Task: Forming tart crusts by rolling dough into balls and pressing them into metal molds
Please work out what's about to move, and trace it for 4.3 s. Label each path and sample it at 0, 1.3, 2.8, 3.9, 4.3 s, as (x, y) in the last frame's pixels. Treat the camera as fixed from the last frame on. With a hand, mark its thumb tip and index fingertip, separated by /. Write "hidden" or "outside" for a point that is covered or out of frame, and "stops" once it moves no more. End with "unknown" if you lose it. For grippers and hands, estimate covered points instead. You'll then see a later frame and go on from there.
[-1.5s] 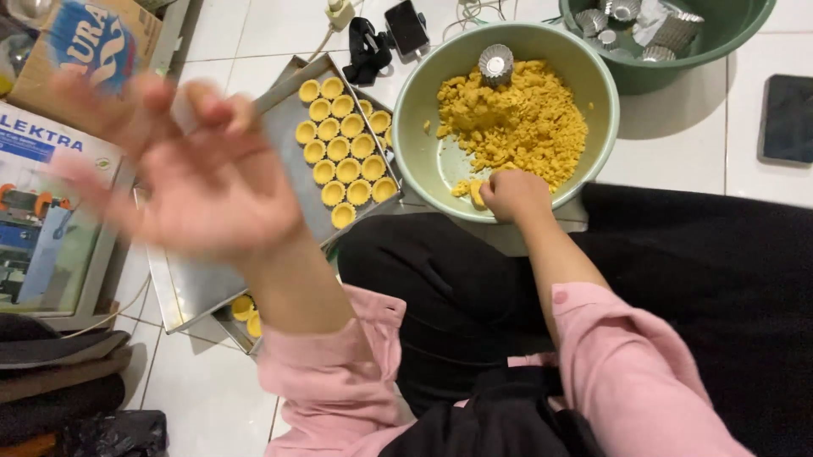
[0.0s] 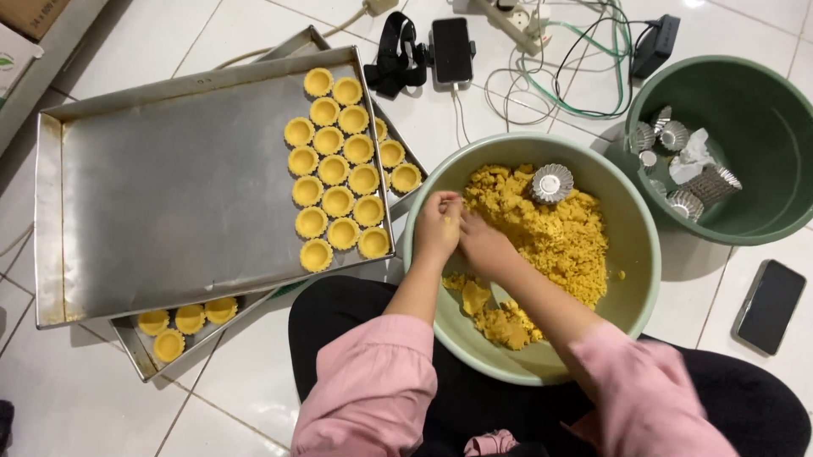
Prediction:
left hand: (460, 203)/(459, 199) (484, 202)/(483, 221) (489, 236)/(479, 222) (502, 233)/(512, 199) (453, 228)/(480, 221)
right hand: (457, 245)/(447, 221) (528, 257)/(483, 239) (512, 250)/(501, 237) (488, 271)/(485, 219) (498, 257)/(503, 270)

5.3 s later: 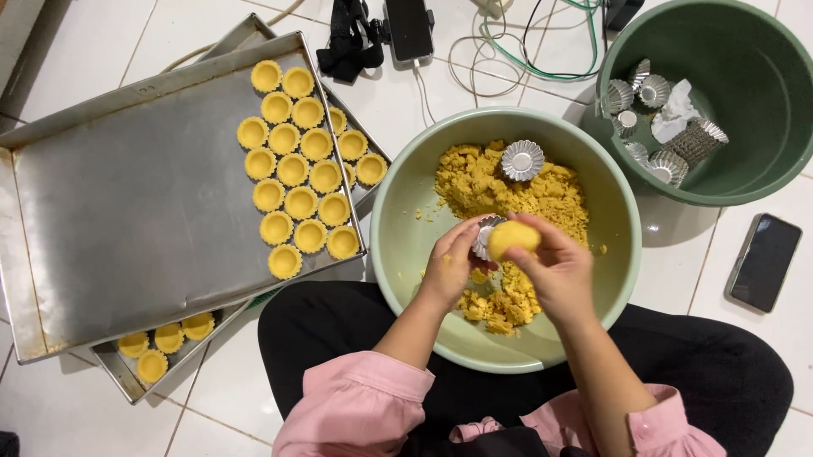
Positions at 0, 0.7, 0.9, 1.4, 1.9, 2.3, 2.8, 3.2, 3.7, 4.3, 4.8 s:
fluted metal tart mold: (488, 237) (494, 242) (486, 241) (488, 242) (492, 240) (490, 243) (491, 243) (493, 240) (492, 237) (489, 242) (484, 254)
portion of yellow dough: (513, 240) (494, 237) (486, 238) (488, 238) (492, 235) (490, 240) (491, 239) (493, 237) (492, 233) (489, 239) (485, 251)
left hand: (473, 226)/(491, 216) (488, 248)/(482, 223) (483, 246)/(484, 225) (477, 250)/(480, 227) (486, 247)/(488, 224) (489, 250)/(489, 223) (489, 250)/(493, 224) (487, 253)/(484, 225) (485, 250)/(471, 215) (482, 243)/(480, 221) (481, 255)/(489, 233)
right hand: (504, 254)/(517, 216) (503, 236)/(502, 218) (497, 239)/(490, 223) (494, 239)/(492, 223) (503, 237)/(502, 224) (502, 239)/(498, 226) (503, 238)/(503, 229) (500, 236)/(501, 227) (492, 236)/(499, 222) (487, 237)/(490, 222) (484, 248)/(494, 237)

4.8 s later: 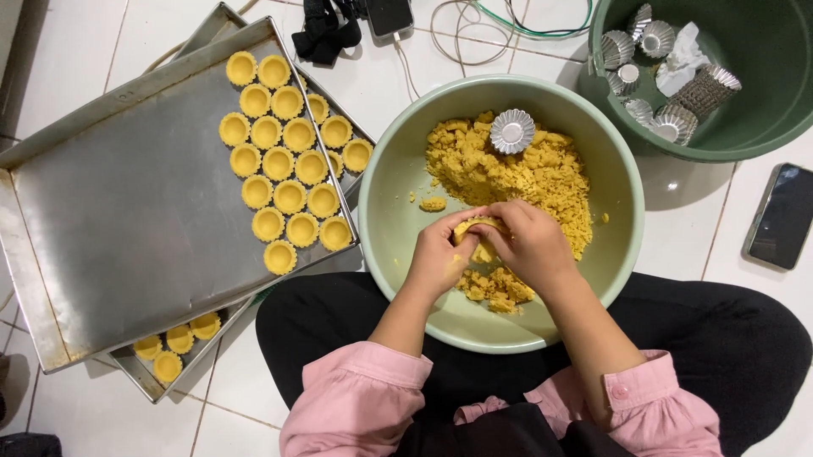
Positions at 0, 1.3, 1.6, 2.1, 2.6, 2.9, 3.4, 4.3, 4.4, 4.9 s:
fluted metal tart mold: (480, 232) (447, 237) hidden hidden hidden (461, 239) (460, 237) stops
portion of yellow dough: (480, 230) (447, 237) hidden hidden hidden (461, 239) (460, 237) stops
left hand: (477, 234)/(483, 210) (455, 227)/(455, 209) (467, 241)/(466, 222) (471, 255)/(475, 223) (461, 257)/(481, 221) (473, 237)/(466, 219) (470, 229)/(462, 215) (468, 226)/(465, 211) (470, 226)/(460, 211) (468, 225)/(455, 211)
right hand: (479, 226)/(489, 214) (442, 364)/(402, 284) (448, 331)/(438, 274) (449, 331)/(434, 261) (454, 294)/(442, 247) (462, 270)/(475, 200) (467, 276)/(485, 192) (434, 348)/(448, 299) (466, 277)/(484, 199) (467, 288)/(479, 206)

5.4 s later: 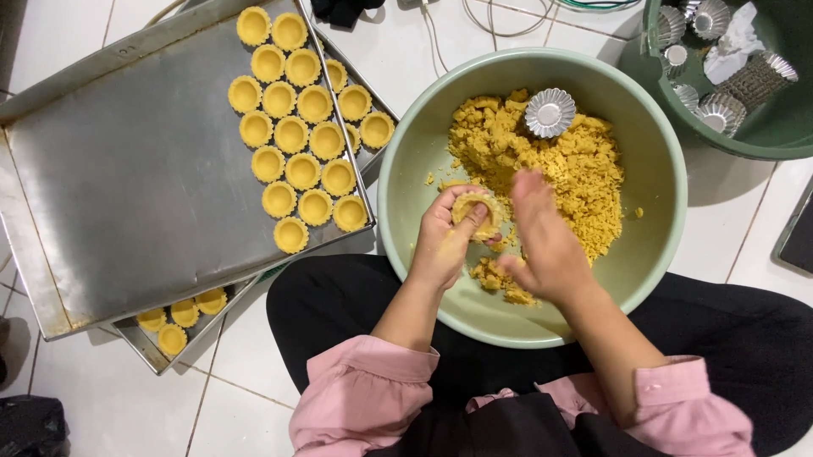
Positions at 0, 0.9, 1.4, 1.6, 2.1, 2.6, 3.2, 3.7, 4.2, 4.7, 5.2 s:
fluted metal tart mold: (476, 216) (498, 220) (498, 216) (493, 216) (491, 213) (497, 213) stops
portion of yellow dough: (476, 216) (496, 219) (499, 214) (493, 213) (492, 210) (497, 210) stops
left hand: (484, 204)/(482, 189) (496, 230)/(500, 178) (489, 224)/(497, 179) (488, 221)/(492, 171) (486, 220)/(490, 177) (490, 220)/(493, 177) (490, 225)/(501, 178) (489, 225)/(500, 182) (493, 225)/(504, 189) stops
right hand: (499, 267)/(517, 187) (504, 209)/(507, 197) (503, 210)/(507, 199) (501, 208)/(504, 197) (499, 208)/(502, 195) (501, 207)/(506, 198) (504, 209)/(509, 198) (504, 212)/(508, 198) stops

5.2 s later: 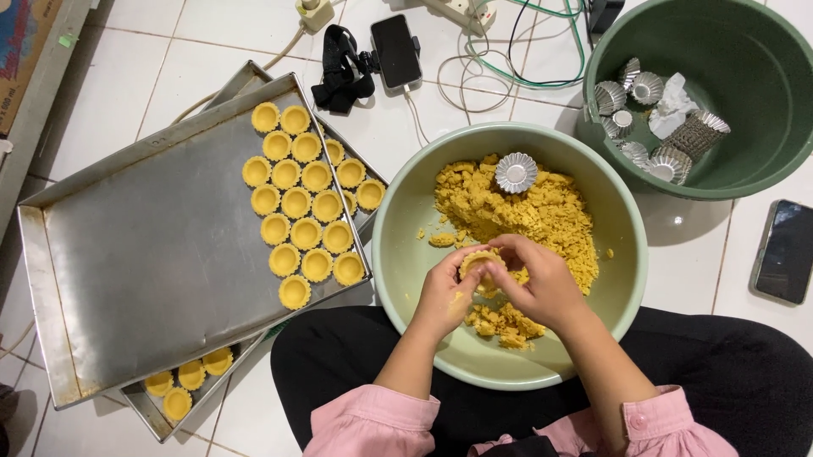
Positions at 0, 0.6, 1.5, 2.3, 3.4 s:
fluted metal tart mold: (481, 268) (490, 288) (490, 312) (487, 300) (467, 290)
portion of yellow dough: (481, 267) (490, 288) (490, 312) (487, 300) (467, 290)
left hand: (479, 271)/(487, 245) (458, 253)/(500, 234) (476, 289)/(511, 261) (448, 268)/(492, 260) (419, 248)/(488, 264)
right hand: (488, 267)/(491, 244) (549, 383)/(529, 244) (465, 336)/(465, 240) (515, 325)/(459, 246) (458, 293)/(504, 232)

